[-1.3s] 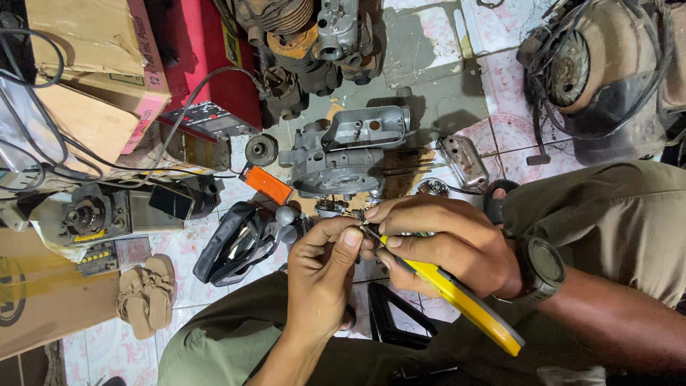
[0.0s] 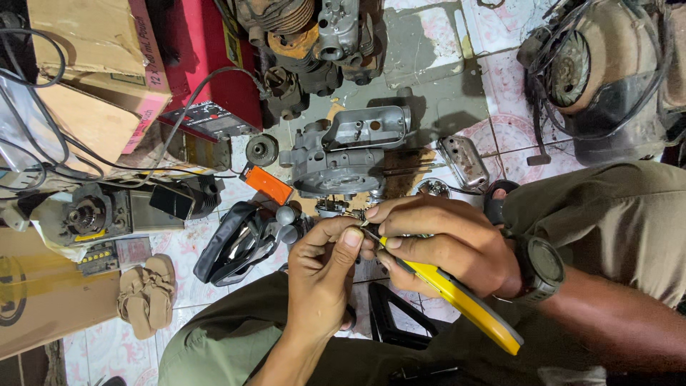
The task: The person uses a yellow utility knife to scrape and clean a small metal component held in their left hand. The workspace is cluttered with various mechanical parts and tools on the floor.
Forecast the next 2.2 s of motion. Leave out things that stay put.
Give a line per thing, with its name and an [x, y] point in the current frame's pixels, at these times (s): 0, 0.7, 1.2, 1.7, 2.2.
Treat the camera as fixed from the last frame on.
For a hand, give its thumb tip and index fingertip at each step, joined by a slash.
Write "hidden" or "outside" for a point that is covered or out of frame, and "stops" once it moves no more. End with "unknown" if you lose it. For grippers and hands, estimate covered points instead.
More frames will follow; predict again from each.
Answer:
right hand: [383, 268]/[389, 239] [390, 273]/[396, 243] [404, 265]/[390, 231] [391, 268]/[399, 244] [410, 252]/[387, 225]

